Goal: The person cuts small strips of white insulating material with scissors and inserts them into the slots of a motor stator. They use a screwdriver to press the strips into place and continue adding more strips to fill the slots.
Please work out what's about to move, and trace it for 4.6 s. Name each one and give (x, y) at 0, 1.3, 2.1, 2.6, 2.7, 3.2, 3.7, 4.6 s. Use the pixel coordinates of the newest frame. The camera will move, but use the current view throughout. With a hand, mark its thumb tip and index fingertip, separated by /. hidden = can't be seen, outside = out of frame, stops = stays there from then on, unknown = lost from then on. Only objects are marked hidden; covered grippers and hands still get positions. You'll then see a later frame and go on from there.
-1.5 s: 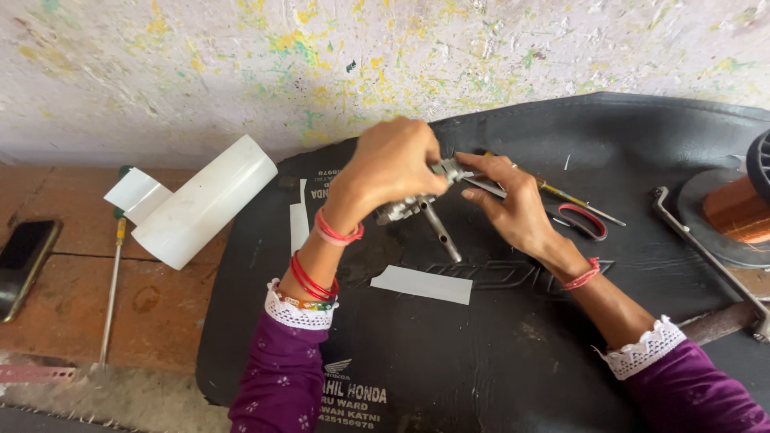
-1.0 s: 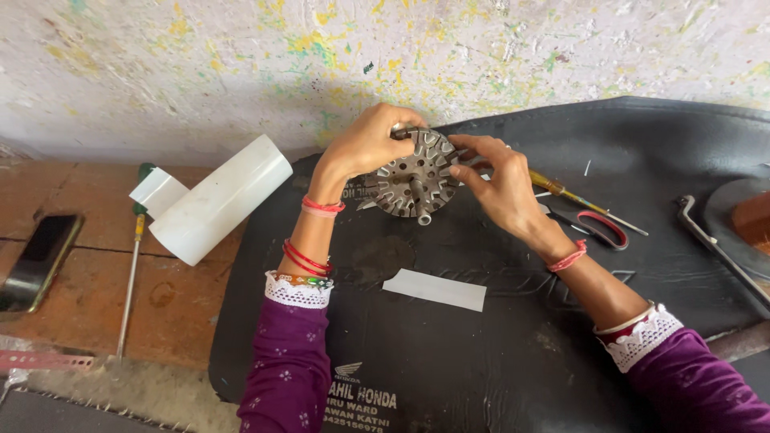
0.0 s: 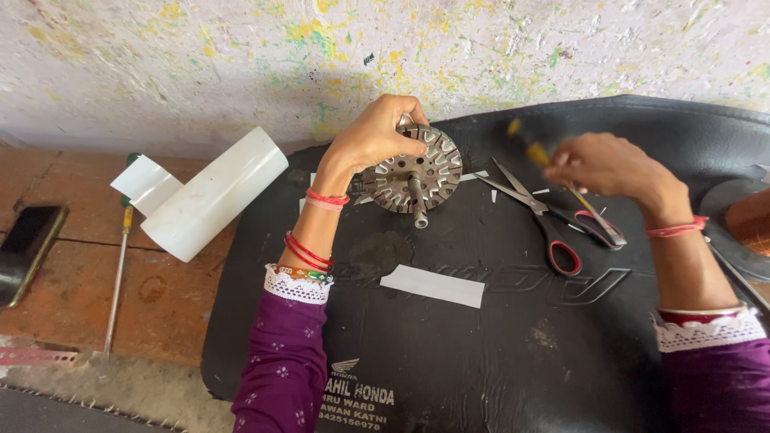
round slotted metal motor stator with shaft: (415, 171) (420, 174) (422, 173) (421, 174) (419, 174) (420, 174) (416, 173) (430, 192)
screwdriver with yellow and black handle: (561, 177) (555, 179) (485, 242) (577, 174) (578, 172) (539, 208) (497, 235) (541, 179)
left hand: (423, 153)/(422, 133) (435, 157)/(427, 134) (443, 158)/(434, 138) (446, 158)/(431, 138) (445, 156)/(429, 137) (441, 163)/(447, 136) (444, 162)/(446, 140) (454, 181)/(454, 150)
right hand: (547, 174)/(556, 173) (487, 151)/(495, 150) (465, 190)/(470, 193) (507, 142)/(515, 147) (510, 139)/(518, 144) (486, 170)/(498, 173) (467, 187)/(474, 185) (552, 191)/(561, 175)

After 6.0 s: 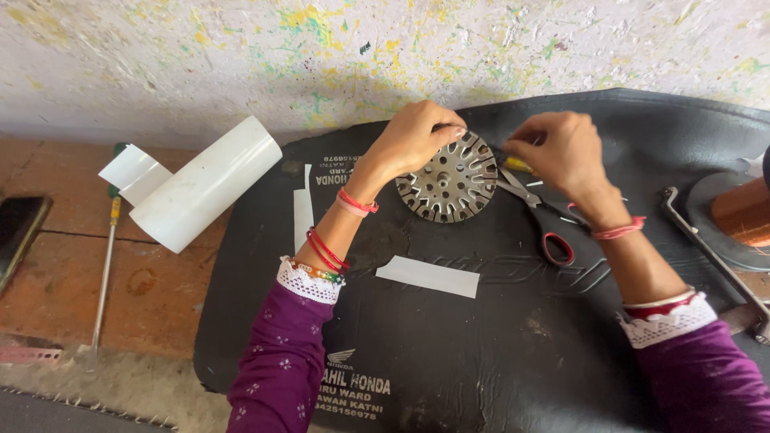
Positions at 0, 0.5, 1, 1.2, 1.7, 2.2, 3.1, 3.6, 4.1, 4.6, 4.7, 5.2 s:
round slotted metal motor stator with shaft: (445, 178) (448, 170) (447, 165) (449, 164) (468, 164) stops
scissors with red and black handles: (538, 206) (538, 206) (538, 206) (538, 206) (538, 206) (538, 206) (549, 204) (582, 216) (564, 175) stops
wide white insulation strip with notched end: (428, 277) (428, 277) (425, 268) (426, 266) (491, 197) (535, 163) (501, 133) (496, 105) (507, 112) (530, 134) (534, 133) (537, 135)
left hand: (463, 129)/(463, 124) (438, 102)/(445, 124) (429, 137)/(431, 133) (429, 136)/(430, 134) (464, 114)/(462, 103) (531, 157)/(522, 160) (494, 134)/(491, 123) (484, 117)/(492, 123) (508, 112)/(499, 128) (531, 137)/(515, 146) stops
right hand: (506, 143)/(514, 137) (438, 290)/(436, 248) (437, 306)/(433, 251) (437, 298)/(434, 252) (511, 200)/(508, 194) (546, 170)/(546, 168) (553, 231)/(582, 208) (602, 239)/(603, 229) (559, 237)/(541, 196) (534, 249)/(546, 207) stops

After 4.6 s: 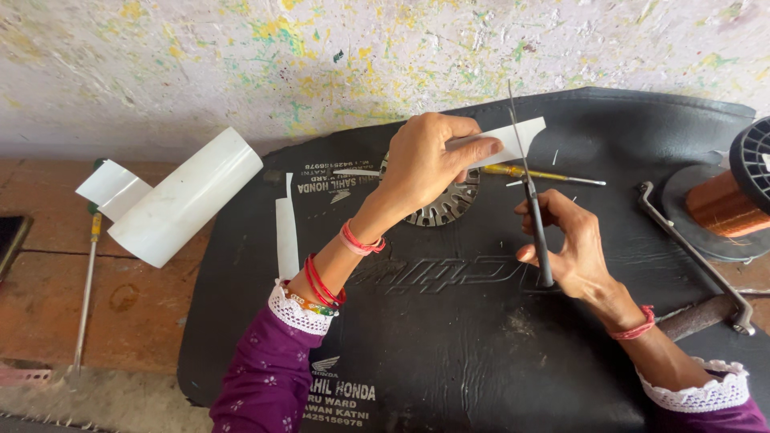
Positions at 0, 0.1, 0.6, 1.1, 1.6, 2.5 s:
right hand: (513, 255)/(525, 211) (516, 257)/(526, 212) (517, 258)/(526, 213) (519, 260)/(528, 214) (515, 259)/(534, 224) (512, 242)/(530, 231)

